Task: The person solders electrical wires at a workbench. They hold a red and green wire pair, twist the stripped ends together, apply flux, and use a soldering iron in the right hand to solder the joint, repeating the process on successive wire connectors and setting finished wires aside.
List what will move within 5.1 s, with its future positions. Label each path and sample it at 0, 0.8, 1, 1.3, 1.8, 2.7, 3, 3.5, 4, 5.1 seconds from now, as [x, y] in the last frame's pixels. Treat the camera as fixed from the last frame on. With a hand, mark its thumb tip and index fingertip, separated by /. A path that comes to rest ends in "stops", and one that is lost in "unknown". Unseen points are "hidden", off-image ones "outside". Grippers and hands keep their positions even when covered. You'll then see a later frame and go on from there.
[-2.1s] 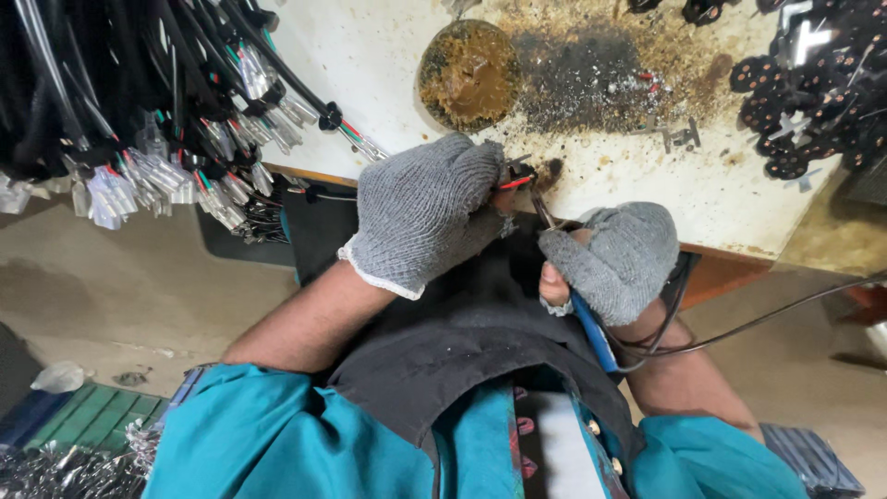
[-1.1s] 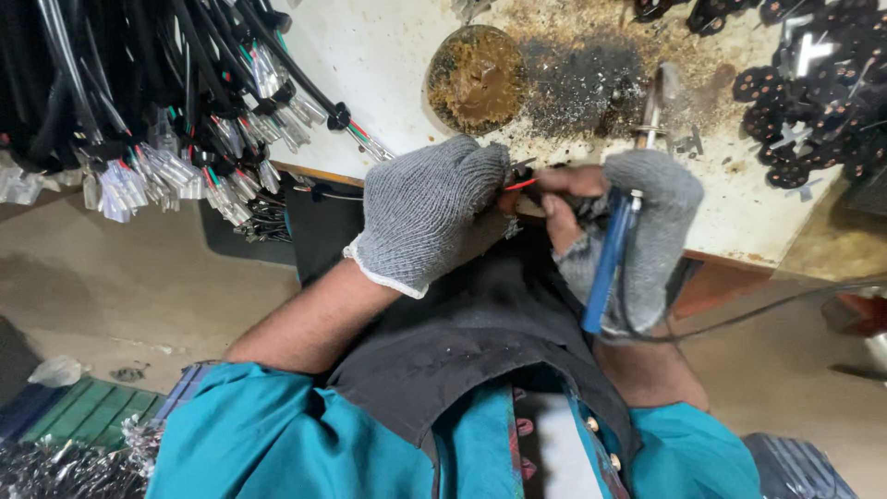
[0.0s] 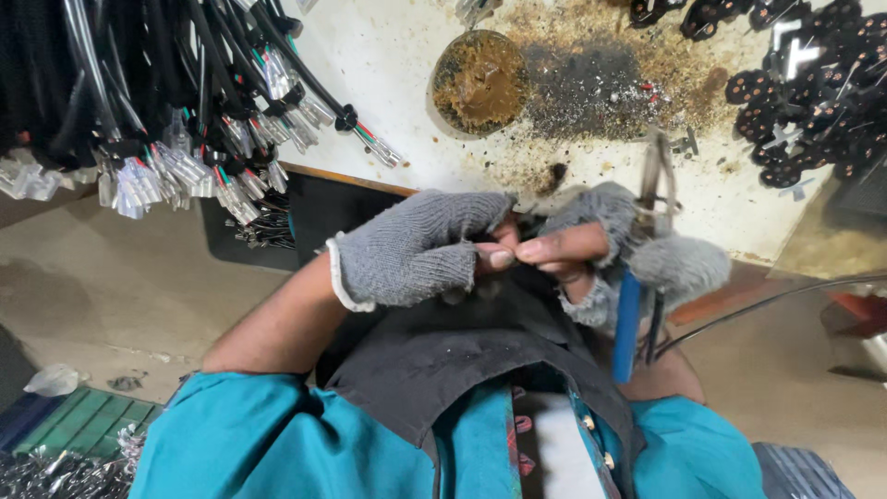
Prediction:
blue-handled soldering iron: [639, 261] [626, 246] [633, 240] [658, 257] [665, 227] [648, 228] [632, 248] [569, 234] [580, 220] [578, 288]
cable with red and green wires and black connector: [510, 245] [511, 218] [511, 220] [479, 234] [389, 105] [366, 127] [490, 232] [503, 205] [503, 193] [510, 188]
left hand: [502, 253]/[503, 248] [508, 245]/[504, 229] [514, 248]/[507, 230] [479, 232]/[457, 238] [419, 132]/[400, 137] [421, 149]/[401, 162] [497, 278]/[478, 263] [492, 246]/[487, 222] [491, 226]/[485, 193] [504, 216]/[502, 184]
right hand: [536, 249]/[545, 242] [543, 229]/[547, 234] [544, 237]/[557, 235] [567, 232]/[581, 225] [577, 183]/[641, 192] [565, 189]/[576, 199] [532, 234]/[565, 202] [531, 212]/[531, 211] [518, 211]/[537, 196] [539, 275]/[551, 248]

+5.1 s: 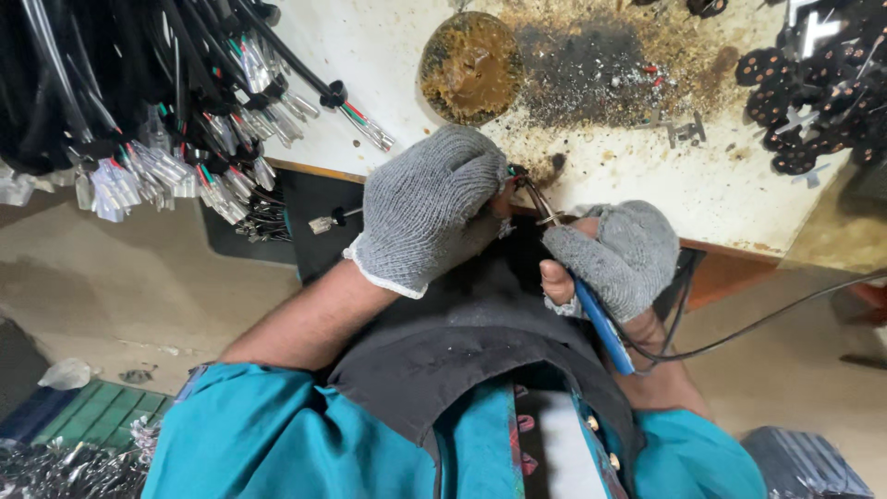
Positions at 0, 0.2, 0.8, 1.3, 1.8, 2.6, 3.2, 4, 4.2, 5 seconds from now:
blue-handled soldering iron: [579, 280] [580, 278] [563, 278] [568, 274] [583, 279] [557, 274] [572, 280] [793, 251] [885, 164] [743, 197]
right hand: [539, 267]/[551, 239] [543, 262]/[554, 235] [535, 267]/[536, 241] [540, 259]/[551, 236] [550, 266]/[560, 239] [538, 259]/[555, 277] [536, 265]/[546, 249] [687, 209]/[725, 199] [772, 144]/[821, 128] [661, 132]/[701, 141]

